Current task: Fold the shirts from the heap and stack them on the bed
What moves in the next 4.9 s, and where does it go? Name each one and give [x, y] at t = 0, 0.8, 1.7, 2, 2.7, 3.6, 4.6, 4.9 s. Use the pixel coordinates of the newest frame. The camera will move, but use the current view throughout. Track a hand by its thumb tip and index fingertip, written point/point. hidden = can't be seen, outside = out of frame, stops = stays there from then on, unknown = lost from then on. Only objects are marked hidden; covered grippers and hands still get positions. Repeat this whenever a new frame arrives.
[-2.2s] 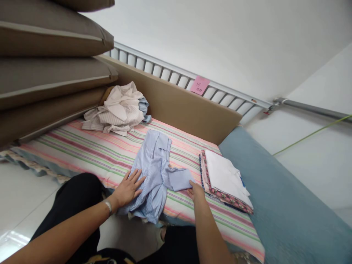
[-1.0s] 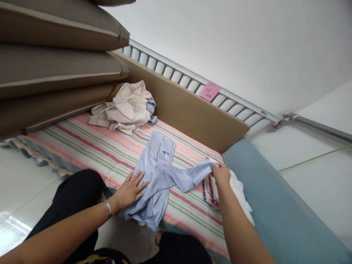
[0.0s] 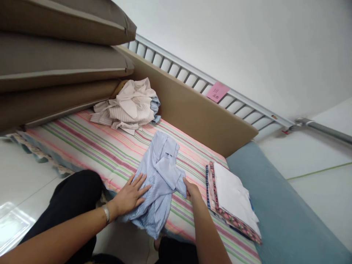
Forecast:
light blue striped shirt: [157, 183] [154, 185] [155, 185] [153, 181] [153, 192] [149, 190] stops
left hand: [143, 199]/[151, 187] [143, 200]/[146, 191] [141, 200]/[145, 192] [121, 201]/[123, 193] [132, 224]/[134, 221] [123, 205]/[123, 206] [110, 205]/[114, 205] [115, 219]/[120, 216]

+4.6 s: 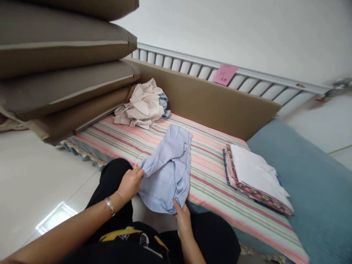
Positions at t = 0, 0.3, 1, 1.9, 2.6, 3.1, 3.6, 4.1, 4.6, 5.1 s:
light blue striped shirt: [168, 171] [167, 170] [168, 172] [166, 204] [171, 164] [171, 163] [171, 160] [170, 164] [172, 160] [169, 167]
left hand: [140, 179]/[143, 180] [145, 190]/[149, 188] [150, 181]/[149, 181] [142, 212]/[146, 203] [168, 136]/[168, 142] [167, 134]/[166, 135] [164, 135]/[165, 133] [165, 135]/[167, 135] [170, 131]/[167, 133] [167, 134]/[166, 133]
right hand: [174, 199]/[174, 194] [175, 199]/[176, 195] [178, 200]/[183, 193] unknown

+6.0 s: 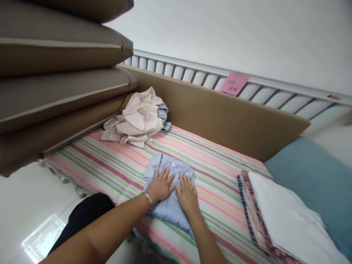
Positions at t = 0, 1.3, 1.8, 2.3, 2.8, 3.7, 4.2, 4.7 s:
light blue striped shirt: [171, 192] hidden [181, 234] [181, 232] [180, 225] [305, 216] [285, 222] [306, 232]
left hand: [175, 187]/[176, 175] outside [169, 185]/[163, 178] [170, 184]/[169, 178] [173, 182]/[171, 180] [318, 168]/[299, 163] [283, 184]/[276, 181] [344, 234]/[337, 219]

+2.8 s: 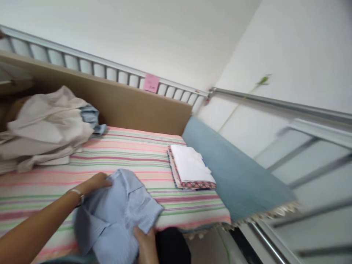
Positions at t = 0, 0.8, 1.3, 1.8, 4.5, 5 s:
light blue striped shirt: [117, 215] [189, 159] [190, 168] [195, 168] hidden [161, 149]
white striped shirt: [33, 150] [33, 150] hidden hidden [36, 153] [81, 170]
left hand: [112, 183]/[109, 183] [186, 132]/[181, 132] [186, 147]/[184, 147] [203, 159]/[203, 154] [19, 152]/[17, 155] [116, 185]/[114, 187]
right hand: [136, 226]/[139, 216] [213, 166]/[215, 161] [202, 172]/[206, 172] [213, 176]/[213, 176] unknown

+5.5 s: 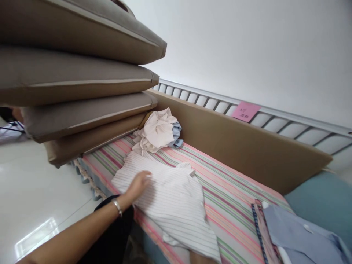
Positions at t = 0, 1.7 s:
white striped shirt: [168, 199] [175, 192]
left hand: [149, 183]/[150, 178] [133, 106]/[130, 104]
right hand: [192, 227]/[194, 222] [294, 194]/[281, 185]

